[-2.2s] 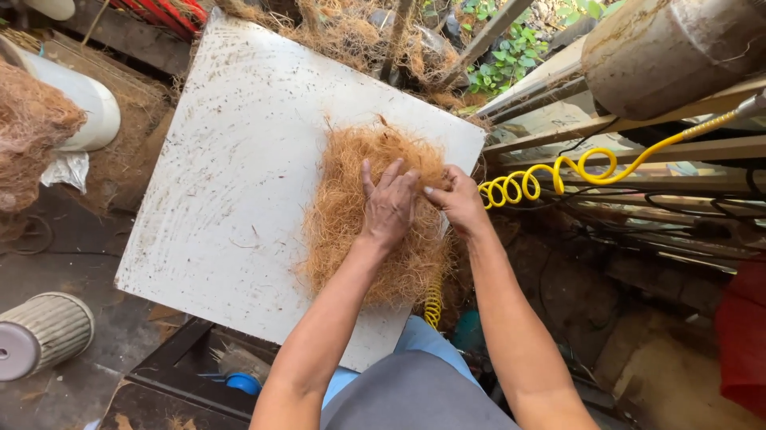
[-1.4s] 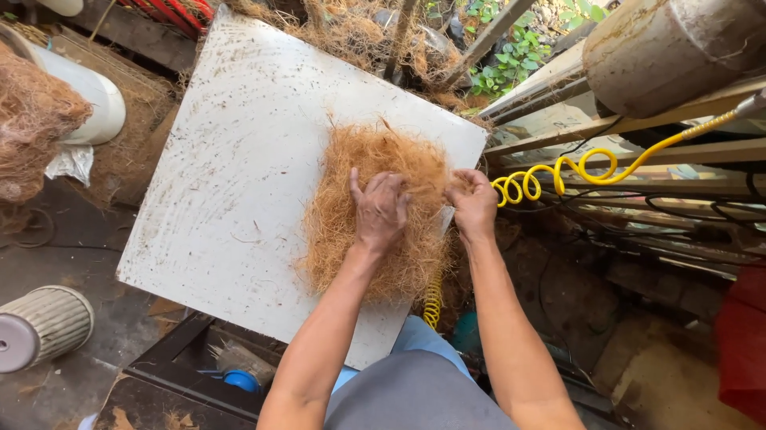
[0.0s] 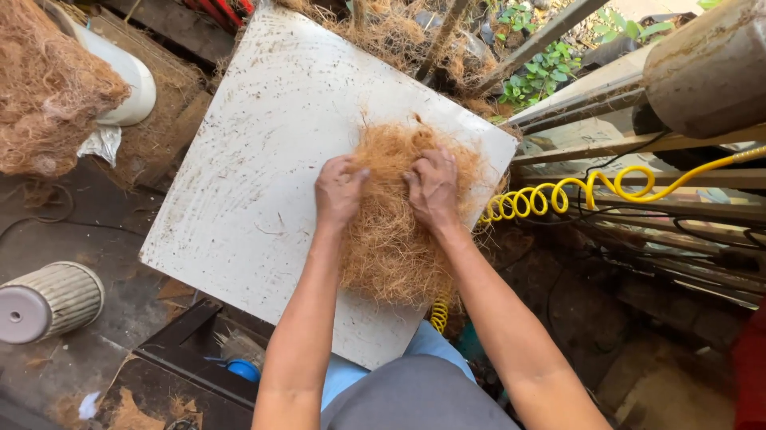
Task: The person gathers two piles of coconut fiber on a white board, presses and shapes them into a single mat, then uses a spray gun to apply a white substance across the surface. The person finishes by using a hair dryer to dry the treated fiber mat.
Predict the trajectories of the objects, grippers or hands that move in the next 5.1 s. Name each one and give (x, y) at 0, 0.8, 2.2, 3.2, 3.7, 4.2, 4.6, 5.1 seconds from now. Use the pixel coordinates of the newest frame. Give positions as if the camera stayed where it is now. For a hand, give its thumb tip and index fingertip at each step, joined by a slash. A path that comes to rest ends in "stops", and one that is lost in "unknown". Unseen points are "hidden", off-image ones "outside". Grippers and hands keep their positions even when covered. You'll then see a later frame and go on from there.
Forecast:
brown coconut fiber mat: (405, 213) (407, 217) (380, 214) (410, 216) (413, 211) (407, 203) (412, 212) (410, 204)
left hand: (366, 167)/(364, 173) (413, 164)/(394, 148) (284, 249)/(284, 251) (379, 167)/(372, 141) (389, 248)/(370, 203) (419, 270)/(413, 224) (389, 274)/(365, 229) (401, 253)/(378, 216)
right hand: (402, 172)/(412, 177) (458, 184)/(456, 175) (508, 210)/(524, 201) (467, 173)/(468, 163) (454, 261)/(480, 234) (421, 244)/(440, 212) (494, 287)/(497, 278) (439, 244)/(460, 223)

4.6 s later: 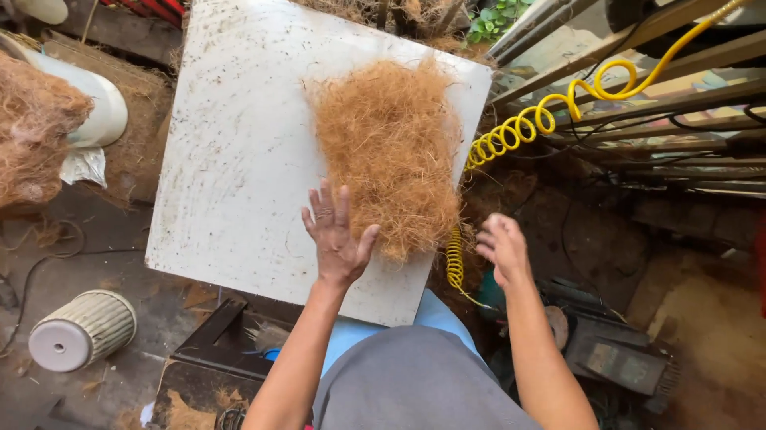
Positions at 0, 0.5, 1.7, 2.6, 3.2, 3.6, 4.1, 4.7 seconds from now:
brown coconut fiber mat: (389, 159) (387, 153) (394, 157) (382, 119) (382, 120) (381, 107) stops
metal spray gun with canister: hidden hidden outside outside (519, 218) (459, 250) (467, 236) (480, 178)
left hand: (379, 226)/(345, 186) (389, 205)/(358, 172) (327, 253)/(319, 244) (323, 196)/(350, 184) (341, 197)/(357, 204) (355, 186)/(364, 191) stops
right hand: (493, 223)/(495, 214) (427, 190)/(445, 165) outside outside (527, 216)/(514, 231) (457, 245)/(458, 261) (466, 224)/(472, 254) (483, 154)/(484, 186)

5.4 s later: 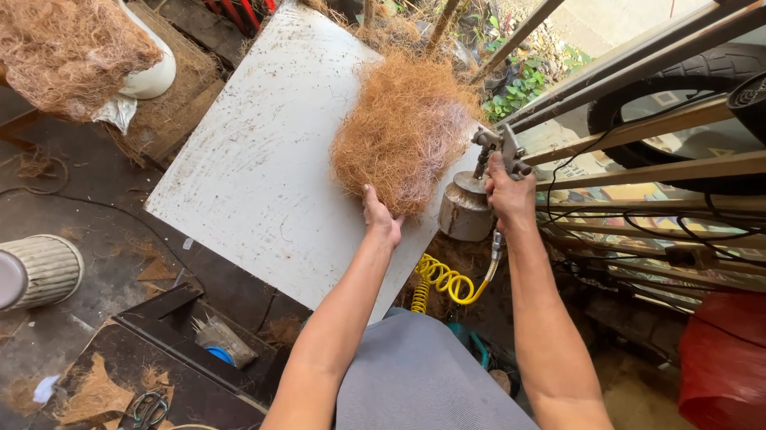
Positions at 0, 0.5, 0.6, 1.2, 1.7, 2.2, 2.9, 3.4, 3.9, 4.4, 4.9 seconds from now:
brown coconut fiber mat: (403, 134) (403, 131) (403, 131) (395, 130) (392, 124) (390, 124) (391, 129) (421, 164) (428, 177) (366, 151) (355, 131)
metal spray gun with canister: (481, 183) (447, 239) (440, 250) (390, 243) (396, 201) (399, 182) (386, 263) (418, 304) (450, 327) (437, 302) (419, 246)
left hand: (363, 183)/(367, 195) (366, 182)/(369, 194) (366, 181)/(369, 193) (332, 171)/(344, 187) (330, 159)/(342, 180) (333, 158)/(344, 178) (310, 154)/(304, 146) (384, 231)/(385, 215) (409, 120)/(391, 93) (307, 141)/(297, 139) (288, 112)/(281, 114)
right hand: (496, 150)/(488, 177) (452, 218)/(450, 247) (443, 226)/(439, 256) (395, 223)/(392, 250) (405, 167)/(398, 207) (414, 154)/(402, 193) (393, 251)/(389, 258) (433, 302)/(419, 303) (467, 333)/(463, 320) (451, 302)/(435, 305) (418, 231)/(417, 247)

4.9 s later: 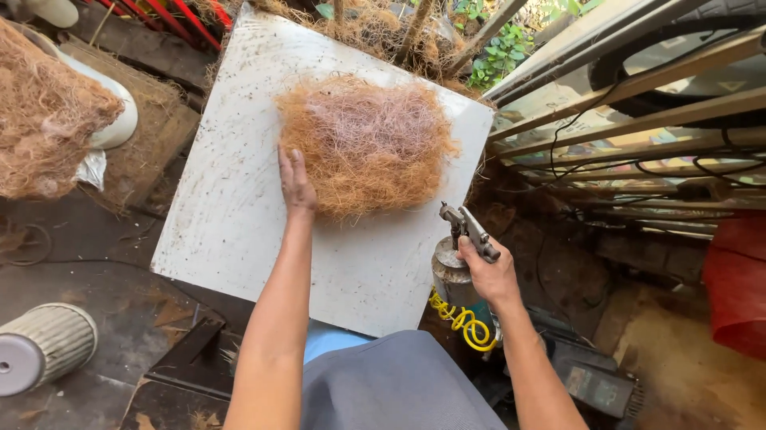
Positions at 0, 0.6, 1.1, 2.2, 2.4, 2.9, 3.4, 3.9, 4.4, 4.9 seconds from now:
brown coconut fiber mat: (365, 146) (376, 135) (387, 125) (423, 104) stops
metal spray gun with canister: (461, 253) (474, 197) (472, 209) (458, 198) (446, 207) (419, 189) (396, 150) (398, 207) (447, 217) (492, 204)
left hand: (294, 144)/(280, 142) (307, 131)/(296, 132) (327, 124)/(312, 128) (367, 94)/(351, 96) (364, 93)/(353, 96) (304, 148)/(306, 136) (307, 186)/(302, 166) (308, 185)/(303, 167) (311, 185)/(305, 167) (325, 178)/(308, 158)
right hand: (458, 239)/(457, 254) (481, 169)/(483, 205) (475, 181)/(480, 218) (457, 171)/(462, 202) (439, 183)/(449, 213) (412, 164)/(422, 188) (396, 119)/(402, 148) (390, 192)/(401, 211) (446, 197)/(451, 217) (498, 181)/(496, 199)

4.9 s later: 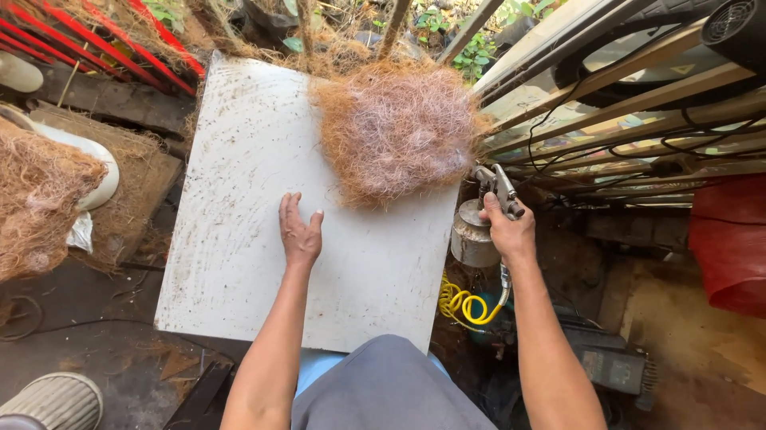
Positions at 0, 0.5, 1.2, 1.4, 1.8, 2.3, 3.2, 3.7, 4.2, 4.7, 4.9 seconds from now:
brown coconut fiber mat: (397, 131) (407, 133) (417, 159) (417, 159) (417, 159) (419, 161) (458, 173) (425, 185) (374, 200) (382, 212) (382, 212)
metal spray gun with canister: (483, 215) (504, 231) (428, 271) (406, 256) (415, 274) (471, 288) (554, 268) (554, 275) (651, 197) (764, 2) outside
left hand: (318, 212)/(298, 195) (363, 143)/(342, 143) (349, 242)/(334, 226) (324, 247)/(312, 231) (333, 224)/(319, 214) (382, 195)/(357, 188) (392, 180)/(382, 153) (352, 173)/(350, 142) (346, 253)/(351, 247) (328, 327)/(326, 317) (333, 335)/(328, 327)
right hand: (486, 193)/(486, 209) (523, 214)/(511, 218) (423, 266)/(424, 274) (400, 250)/(405, 261) (402, 275)/(415, 285) (472, 278)/(474, 281) (569, 255)/(555, 261) (575, 264)/(558, 270) (724, 184)/(689, 144) outside outside

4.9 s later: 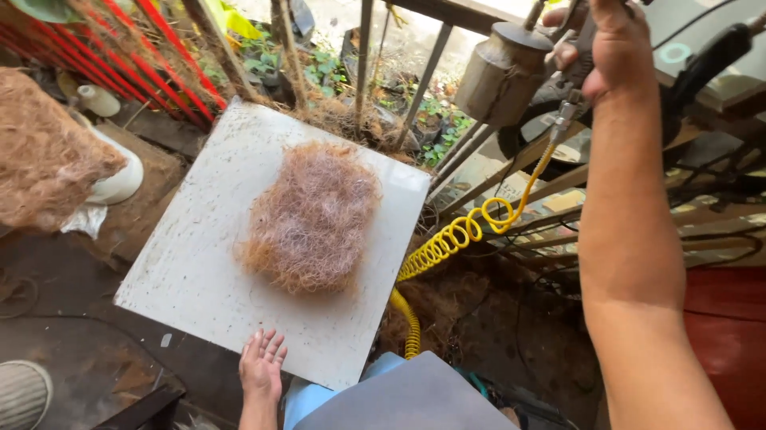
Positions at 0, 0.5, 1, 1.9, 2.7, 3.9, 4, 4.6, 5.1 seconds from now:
brown coconut fiber mat: (311, 217) (311, 217) (311, 217) (325, 207) (330, 212) stops
black hair dryer: (685, 84) (685, 84) (685, 84) (685, 84) (680, 92) (367, 233) (356, 234) (308, 214) (324, 199)
left hand: (258, 332)/(261, 331) (285, 298)/(282, 296) (327, 298)/(329, 287) (285, 249)/(267, 228) (298, 274)/(289, 257) (282, 240)/(276, 230) (282, 239)/(277, 228) (248, 224)/(253, 220) (272, 211)/(280, 210)
right hand: outside (566, 6)/(566, 21) (558, 134)/(569, 123) (436, 236)/(431, 234) (724, 75)/(698, 61) (387, 258)/(384, 264) (379, 259)/(375, 265) (339, 238)/(338, 244) (354, 228)/(349, 236)

